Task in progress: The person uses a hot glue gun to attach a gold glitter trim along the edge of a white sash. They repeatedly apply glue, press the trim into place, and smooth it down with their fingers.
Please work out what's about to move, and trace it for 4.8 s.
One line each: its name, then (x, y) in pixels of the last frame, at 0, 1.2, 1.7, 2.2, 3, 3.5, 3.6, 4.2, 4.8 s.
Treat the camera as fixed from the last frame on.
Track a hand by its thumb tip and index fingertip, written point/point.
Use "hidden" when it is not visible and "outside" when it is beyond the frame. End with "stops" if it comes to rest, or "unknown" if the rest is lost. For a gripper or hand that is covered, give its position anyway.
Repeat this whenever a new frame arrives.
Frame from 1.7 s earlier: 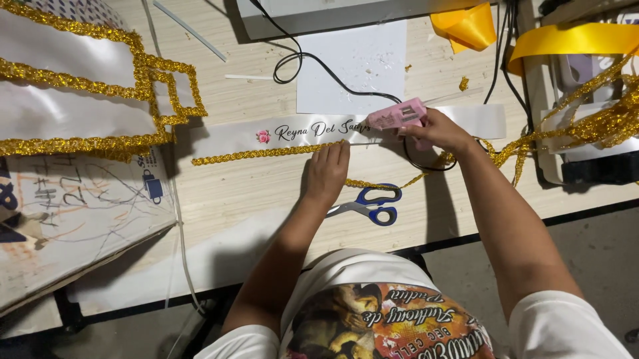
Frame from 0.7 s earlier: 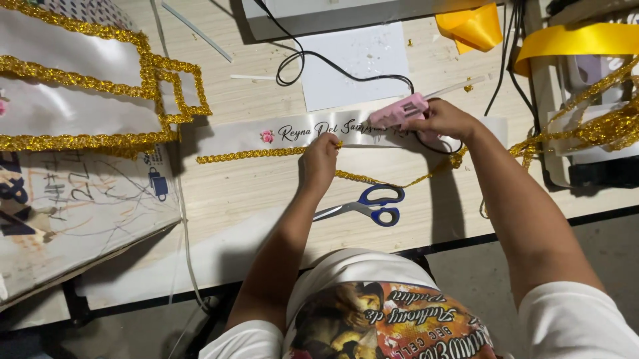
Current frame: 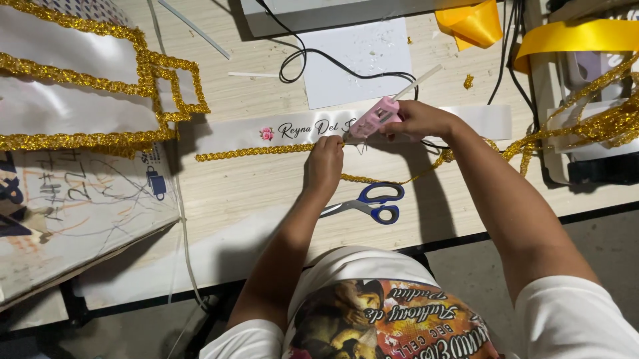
pink hot glue gun: (376, 118) (373, 121) (389, 120) (403, 121) (421, 119) (441, 110) (454, 72) (408, 36) (413, 38)
right hand: (382, 130)/(382, 128) (381, 133)/(382, 128) (396, 134)/(401, 133) (411, 132)/(409, 123) (429, 131)/(427, 123) (442, 125)/(438, 122) (455, 93)/(440, 83) (407, 54)/(408, 45) (360, 153)/(350, 155)

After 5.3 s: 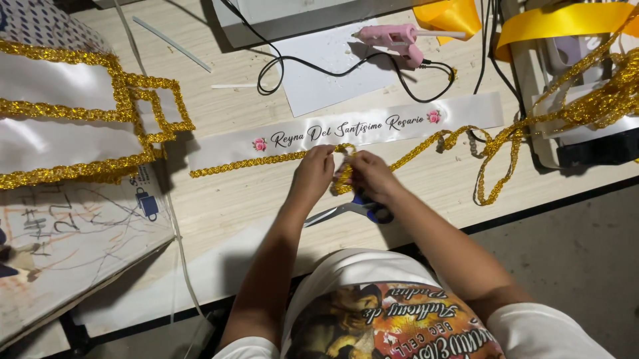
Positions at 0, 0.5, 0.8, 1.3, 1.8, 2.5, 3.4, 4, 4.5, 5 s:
gold glitter trim: (341, 150) (355, 148) (358, 146) stops
left hand: (332, 156)/(332, 150) (336, 165)/(339, 149) (337, 164)/(340, 149) (338, 165)/(341, 149) (351, 169)/(349, 147) (351, 170)/(349, 148) (350, 168)/(344, 146) (352, 169)/(347, 147) stops
right hand: (350, 156)/(351, 161) (396, 147)/(398, 149) (400, 139)/(403, 143) (397, 139)/(404, 143) (394, 140)/(407, 136) (374, 162)/(369, 144) (375, 163)/(367, 142) (384, 163)/(384, 143) (397, 153)/(394, 140) (453, 127)/(457, 128)

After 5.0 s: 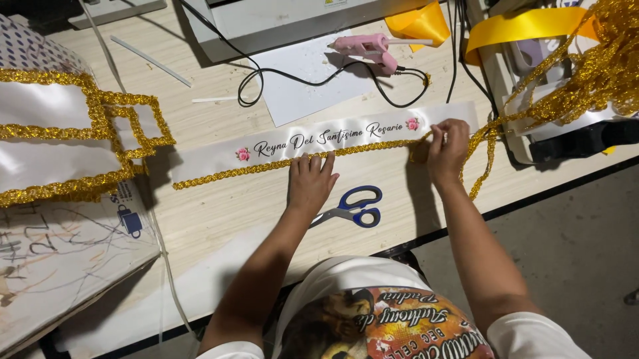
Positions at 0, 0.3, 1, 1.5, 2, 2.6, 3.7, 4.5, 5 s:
right hand: (433, 127)/(436, 129) (351, 167)/(350, 159) (368, 165)/(366, 154) (372, 160)/(372, 150) (342, 172)/(338, 157) (371, 163)/(371, 156) (360, 162)/(357, 148) (360, 168)/(352, 148) (376, 161)/(376, 146)

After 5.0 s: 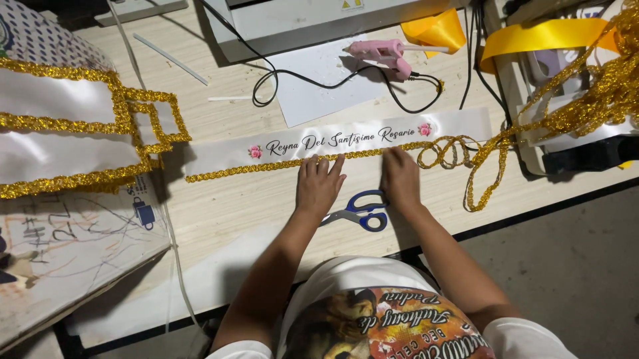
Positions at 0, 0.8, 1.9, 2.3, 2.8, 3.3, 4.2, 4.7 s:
gold glitter trim: (352, 155) (345, 156) (334, 158) (332, 151) stops
white sash with lettering and roses: (339, 140) (325, 141) (317, 142) (316, 134) stops
left hand: (345, 177)/(341, 155) (321, 176)/(319, 162) (225, 166)/(233, 168) (227, 160)/(231, 160) (322, 167)/(319, 149) stops
right hand: (386, 164)/(387, 149) (426, 149)/(430, 146) (401, 158)/(407, 147) (420, 137)/(426, 129) (335, 169)/(329, 155) (336, 174)/(328, 156) stops

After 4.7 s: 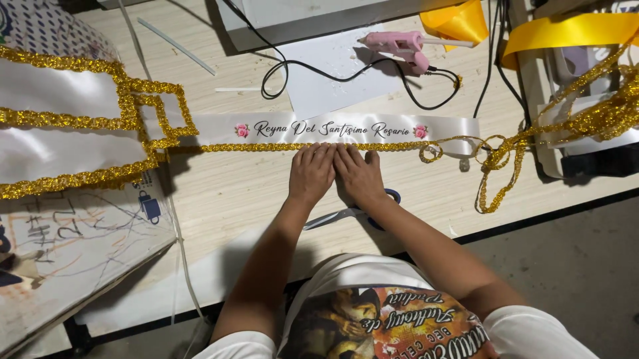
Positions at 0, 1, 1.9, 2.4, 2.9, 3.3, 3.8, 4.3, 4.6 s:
gold glitter trim: (342, 147) (357, 150) (358, 144) (367, 144) (377, 148) (375, 143) (361, 147) stops
left hand: (332, 163)/(333, 144) (331, 149)/(327, 147) (314, 141)/(310, 129) (397, 165)/(403, 143) (425, 149)/(428, 141) (374, 146)/(382, 132) (335, 148)/(344, 142) (346, 167)/(355, 162) (343, 175)/(348, 163)
right hand: (341, 170)/(337, 149) (407, 152)/(413, 149) (417, 152)/(424, 149) (408, 167)/(413, 157) (456, 153)/(461, 146) (443, 160)/(450, 148) (456, 201)/(457, 197) (464, 146)/(479, 131) (464, 139)/(471, 131)

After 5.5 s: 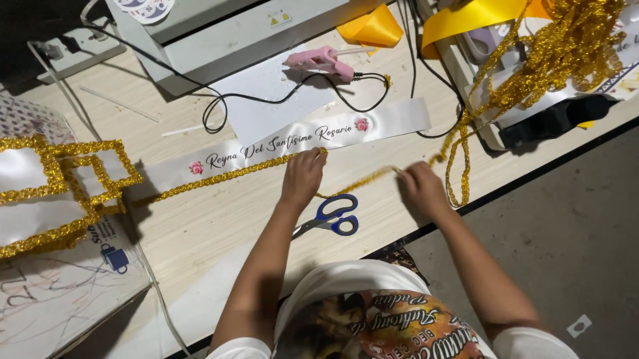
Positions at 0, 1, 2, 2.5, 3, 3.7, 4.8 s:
pink hot glue gun: (319, 61) (323, 60) (376, 13) (391, 35) (338, 119) (333, 123) (355, 119)
left hand: (320, 165)/(325, 152) (321, 170)/(315, 155) (319, 169)/(314, 156) stops
right hand: (400, 176)/(405, 173) (326, 75)/(329, 57) (372, 28)/(375, 27) (391, 61)/(382, 43) (346, 129)/(343, 123) (340, 130)/(336, 119) (363, 125)/(360, 117)

